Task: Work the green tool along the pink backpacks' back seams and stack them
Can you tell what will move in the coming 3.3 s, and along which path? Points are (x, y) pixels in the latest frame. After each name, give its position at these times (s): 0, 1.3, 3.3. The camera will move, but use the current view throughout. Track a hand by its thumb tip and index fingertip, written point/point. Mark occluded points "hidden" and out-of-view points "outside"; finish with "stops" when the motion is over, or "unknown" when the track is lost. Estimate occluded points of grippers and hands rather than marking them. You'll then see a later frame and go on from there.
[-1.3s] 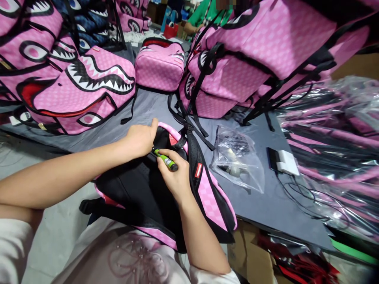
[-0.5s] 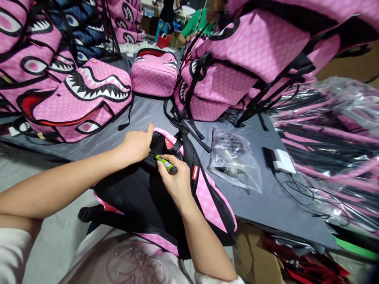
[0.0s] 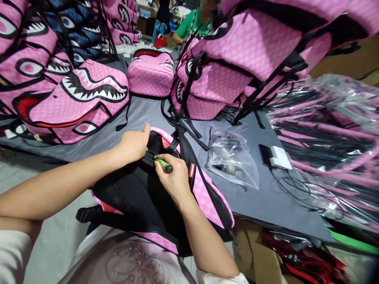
green pen-shaped tool: (163, 164) (233, 168) (157, 157)
pink backpack with black padded back: (159, 192) (166, 192) (152, 198)
left hand: (146, 147)/(147, 127) (147, 145)/(147, 127) (139, 159)/(137, 133)
right hand: (155, 161)/(153, 158) (234, 172)/(231, 172) (161, 159)/(155, 159)

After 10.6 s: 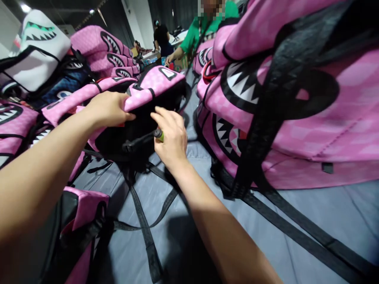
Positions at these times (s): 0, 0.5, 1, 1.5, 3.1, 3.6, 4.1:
green pen-shaped tool: (159, 135) (150, 124) (148, 128) (156, 145) (161, 172) (187, 185) (214, 192)
pink shark-face backpack with red lining: (74, 103) (74, 103) (74, 103) (74, 103) (96, 125) (88, 125) (56, 121)
pink checkered shark-face backpack: (142, 110) (131, 121) (126, 126) (125, 128) (142, 141) (147, 140) (145, 162)
left hand: (135, 115)/(128, 107) (125, 123)/(122, 114) (127, 127)/(128, 112) (132, 132)/(131, 124) (95, 134)/(83, 117) unknown
right hand: (158, 133)/(148, 118) (136, 125)/(141, 129) (135, 130)/(139, 128) (138, 137)/(146, 136) (162, 167)/(152, 153) (155, 173)/(149, 168) (178, 153)/(186, 145)

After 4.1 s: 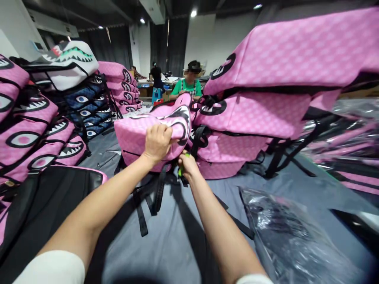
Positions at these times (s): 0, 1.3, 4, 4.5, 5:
green pen-shaped tool: (182, 166) (170, 171) (338, 274) (265, 225) (250, 221)
pink backpack with black padded back: (44, 209) (44, 209) outside outside outside
pink shark-face backpack with red lining: (153, 133) (151, 127) (146, 127) stops
left hand: (179, 137)/(172, 131) (123, 141)/(114, 131) outside (189, 208)/(182, 186) unknown
right hand: (173, 151)/(175, 149) (163, 164)/(167, 161) (311, 268)/(298, 252) (244, 237)/(243, 231) (238, 240)/(237, 229)

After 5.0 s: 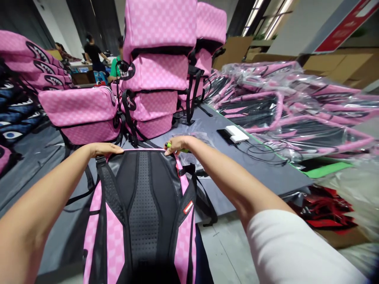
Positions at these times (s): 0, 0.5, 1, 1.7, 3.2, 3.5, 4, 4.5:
green pen-shaped tool: (169, 145) (177, 150) (165, 154) (168, 157) (195, 215) (194, 200) (183, 195) (180, 194)
pink backpack with black padded back: (142, 215) (142, 216) (143, 219) (142, 224) (134, 213) (132, 213) (127, 215) (128, 217)
right hand: (164, 159)/(165, 154) (165, 158)/(167, 157) (164, 159)/(165, 156) (169, 158)/(167, 154) (183, 216)/(182, 211) (196, 188)/(181, 193) (172, 196)/(173, 200) (170, 194)/(171, 199)

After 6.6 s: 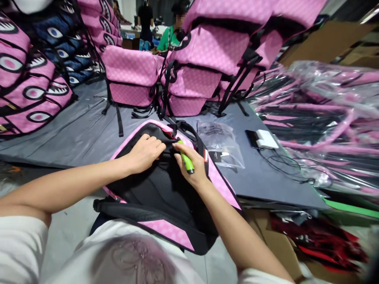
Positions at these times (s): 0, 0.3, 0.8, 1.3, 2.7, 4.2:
green pen-shaped tool: (186, 159) (179, 162) (184, 176) (185, 167) (178, 163) (156, 172)
pink backpack with black padded back: (166, 189) (164, 184) (164, 185) (162, 188) (155, 183) (162, 193)
left hand: (158, 155)/(159, 151) (163, 141)/(168, 124) (166, 158)/(184, 130) (168, 153)/(180, 133) (166, 152)/(176, 133) (136, 164)/(154, 132)
right hand: (176, 157)/(173, 148) (171, 160)/(167, 152) (173, 175)/(172, 163) (177, 165)/(178, 158) (173, 164)/(167, 161) (150, 172)/(149, 170)

